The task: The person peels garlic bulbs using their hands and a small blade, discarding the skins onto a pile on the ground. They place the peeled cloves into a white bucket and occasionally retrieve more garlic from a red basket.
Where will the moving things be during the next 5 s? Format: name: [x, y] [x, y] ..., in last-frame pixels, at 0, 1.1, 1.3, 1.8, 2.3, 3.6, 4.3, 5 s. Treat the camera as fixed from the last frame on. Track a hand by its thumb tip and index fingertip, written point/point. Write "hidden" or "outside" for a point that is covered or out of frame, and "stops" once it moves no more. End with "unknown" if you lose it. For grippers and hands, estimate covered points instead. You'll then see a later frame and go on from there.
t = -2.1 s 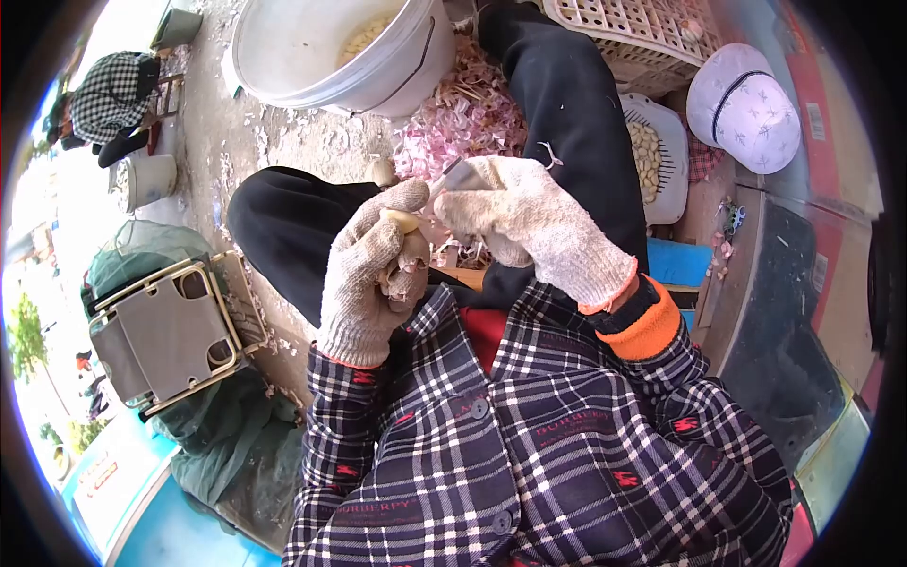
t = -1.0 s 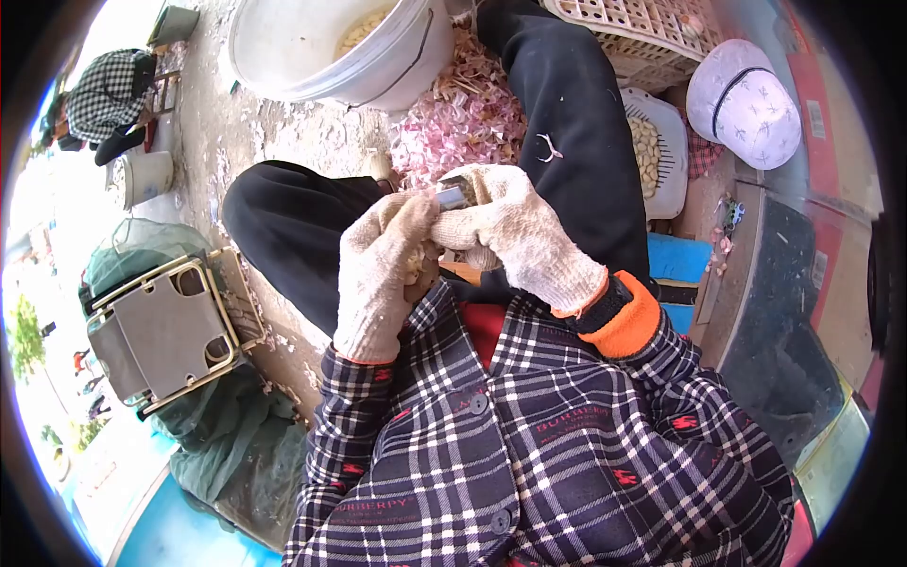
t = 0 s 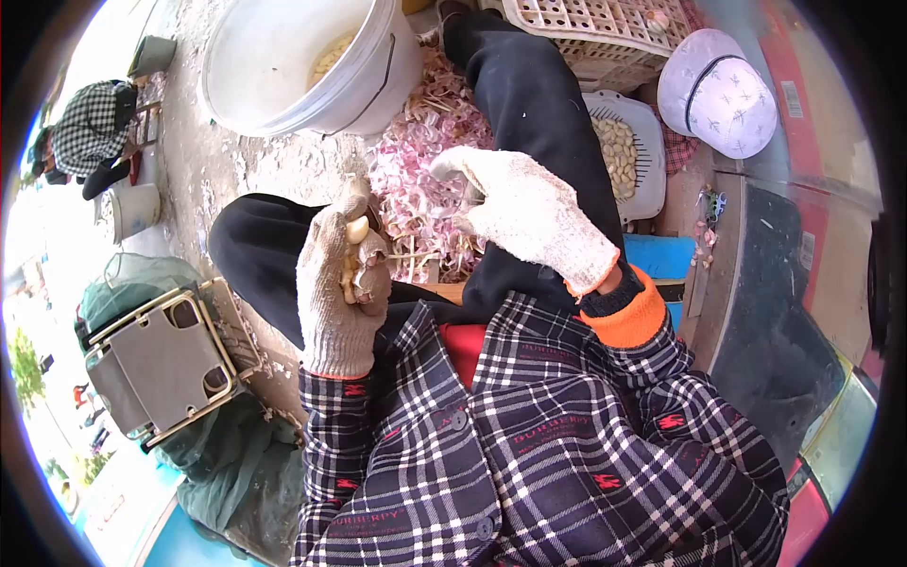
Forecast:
small metal blade: [465, 191] [642, 143] [462, 205] [476, 192] [486, 175] hidden hidden hidden
partly peeled garlic bulb: [354, 244] [431, 197] [433, 203] [409, 213] [368, 208] [384, 242] [375, 226] [389, 225]
left hand: [324, 218]/[354, 199] [411, 187]/[419, 153] [414, 181]/[416, 150] [395, 199]/[418, 193] [348, 201]/[392, 227] [365, 217]/[389, 206] [382, 217]/[396, 205] [399, 217]/[408, 204]
right hand: [450, 198]/[452, 188] [583, 158]/[583, 163] [432, 225]/[442, 215] [431, 216]/[424, 209] [449, 195]/[433, 204] [424, 256]/[432, 212] [418, 249]/[418, 226] [422, 234]/[425, 241]

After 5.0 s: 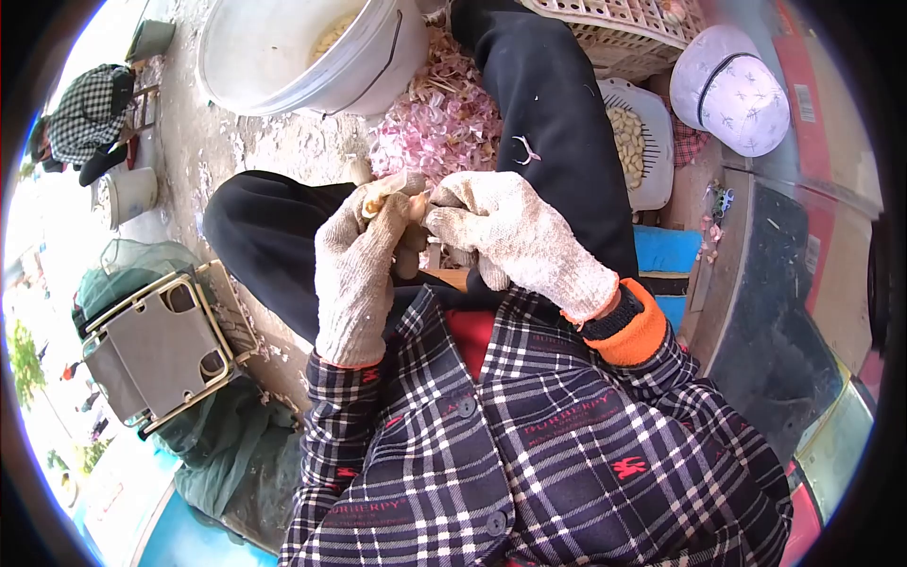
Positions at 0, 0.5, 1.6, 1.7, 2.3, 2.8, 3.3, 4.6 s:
partly peeled garlic bulb: [394, 207] [372, 208] [405, 239] [405, 248] [303, 236] [315, 234] [305, 224] [242, 220]
left hand: [405, 199]/[414, 186] [354, 195]/[395, 185] [404, 241]/[397, 203] [405, 248]/[399, 217] [313, 238]/[323, 205] [313, 232]/[338, 213] [310, 223]/[335, 209] [222, 215]/[265, 170]
right hand: [429, 217]/[432, 225] [430, 234]/[433, 245] [423, 237]/[426, 215] [415, 244]/[427, 221] [356, 216]/[370, 229] [349, 217]/[363, 224] [343, 213]/[358, 213] [388, 200]/[393, 188]

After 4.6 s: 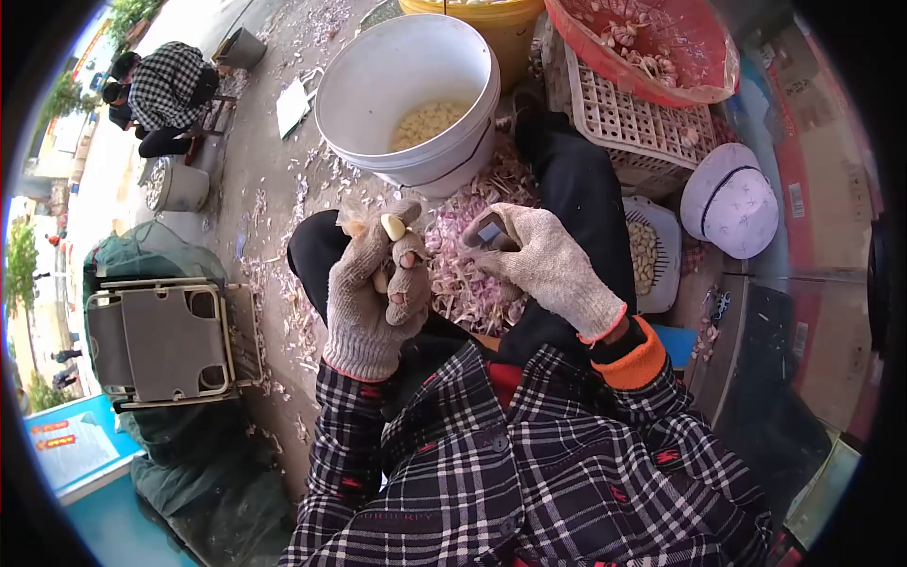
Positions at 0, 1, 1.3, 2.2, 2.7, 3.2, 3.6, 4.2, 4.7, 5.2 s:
small metal blade: [489, 231] [688, 214] [665, 225] [715, 242] [737, 251] [657, 61] [660, 71] [663, 81] [665, 88] [695, 29]
partly peeled garlic bulb: [383, 232] [457, 243] [465, 262] hidden hidden hidden hidden hidden hidden hidden
red plastic basket: [645, 40] [645, 40] [645, 40] [645, 40] [645, 40] [645, 40] [656, 4] [630, 28] stops
cluster of pink garlic cloves: hidden hidden hidden hidden hidden [679, 31] [679, 31] [679, 31] [661, 42] outside
left hand: [368, 224]/[412, 206] [447, 225]/[481, 212] [439, 223]/[477, 208] [621, 266]/[614, 229] outside [503, 206]/[509, 224] [511, 183]/[516, 201] [502, 177]/[506, 196] [489, 175]/[497, 195] [498, 166]/[504, 178]
right hand: [478, 255]/[482, 248] [666, 218]/[660, 218] [637, 233]/[639, 232] [715, 350]/[714, 345] [719, 244]/[718, 244] [655, 69]/[655, 60] [628, 87]/[625, 84] [681, 101]/[678, 84] [661, 94]/[667, 96] [669, 28]/[678, 14]

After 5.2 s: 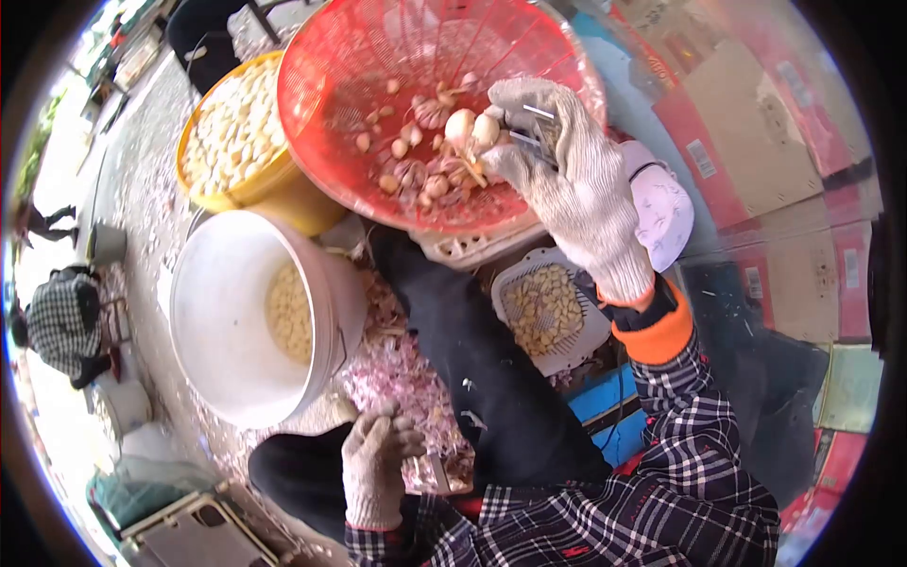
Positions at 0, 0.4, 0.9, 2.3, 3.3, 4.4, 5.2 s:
small metal blade: [534, 128] [400, 465] [397, 488] [388, 485] [389, 514] hidden [403, 522]
cluster of pink garlic cloves: [475, 132] [379, 509] [383, 533] outside [383, 551] hidden [404, 536]
left hand: [382, 418]/[393, 406] [353, 473]/[367, 440] [348, 498]/[360, 463] [392, 513]/[377, 494] [383, 514]/[368, 502] [401, 523]/[393, 507] [390, 522]/[382, 497]
right hand: [491, 152]/[500, 113] [404, 471]/[389, 451] [383, 508]/[382, 489] [389, 497]/[390, 502] [403, 525]/[391, 501] [418, 522]/[409, 512] [407, 526]/[432, 521]

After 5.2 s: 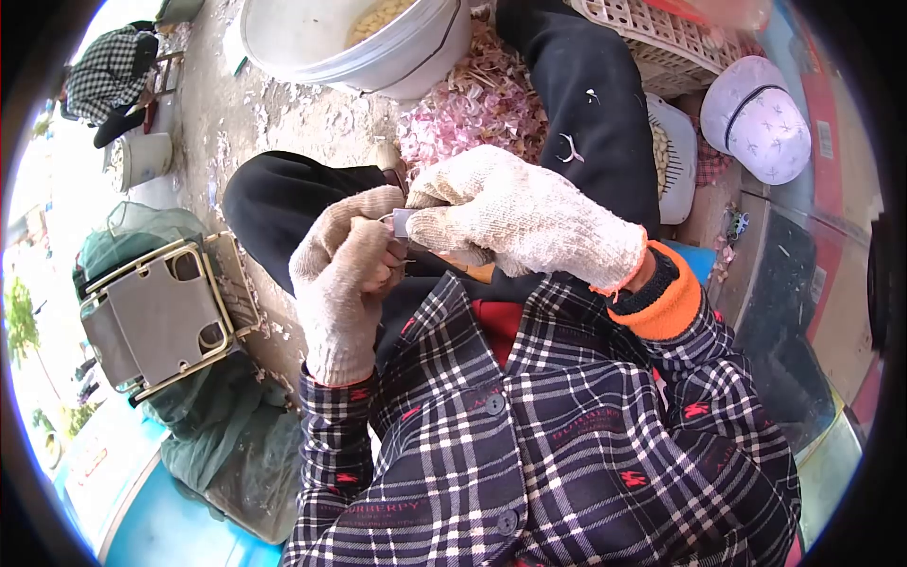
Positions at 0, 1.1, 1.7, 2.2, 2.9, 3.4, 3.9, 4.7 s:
small metal blade: [402, 223] [444, 199] [476, 169] [471, 177] [448, 212] [434, 234] [436, 239] [432, 191]
cluster of pink garlic cloves: [387, 252] [413, 224] [420, 251] [417, 258] [389, 248] [397, 252] [406, 253] [420, 266]
left hand: [375, 225]/[385, 192] [416, 237]/[409, 184] [411, 224]/[431, 196] [404, 218]/[430, 207] [366, 224]/[398, 194] [367, 221]/[409, 211] [397, 214]/[417, 210] [411, 227]/[425, 230]
right hand: [406, 229]/[449, 252] [434, 216]/[439, 207] [449, 203]/[448, 207] [446, 215]/[448, 222] [464, 215]/[470, 184] [451, 248]/[442, 227] [461, 251]/[445, 236] [438, 194]/[432, 196]

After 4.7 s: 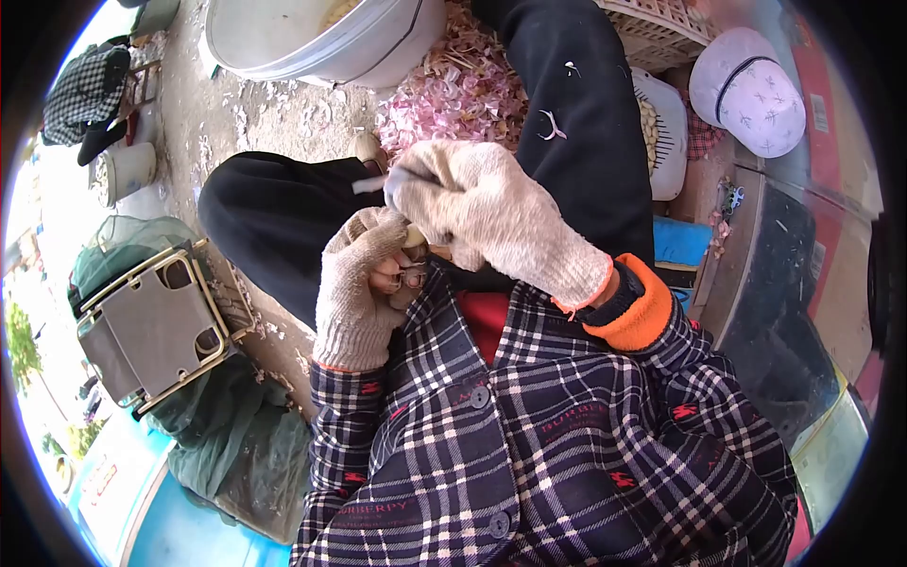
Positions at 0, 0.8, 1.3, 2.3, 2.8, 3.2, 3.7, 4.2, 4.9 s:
small metal blade: [400, 181] [411, 208] [406, 219] [400, 205] [405, 216] [404, 218] [434, 159] [409, 146] [370, 200]
cluster of pink garlic cloves: [395, 261] [369, 245] [369, 249] [389, 250] [380, 253] [373, 249] [375, 242] [385, 228] [366, 210]
left hand: [383, 221]/[399, 222] [336, 210]/[370, 190] [342, 217]/[365, 196] [369, 201]/[388, 185] [378, 231]/[394, 186] [342, 218]/[377, 193] [355, 202]/[384, 182] [364, 169]/[384, 159] [321, 158]/[374, 176]
right hand: [406, 184]/[401, 186] [416, 203]/[433, 216] [420, 237]/[425, 252] [404, 202]/[425, 222] [415, 226]/[426, 243] [417, 233]/[426, 244] [420, 205]/[428, 183] [403, 177]/[407, 184] [368, 202]/[355, 164]

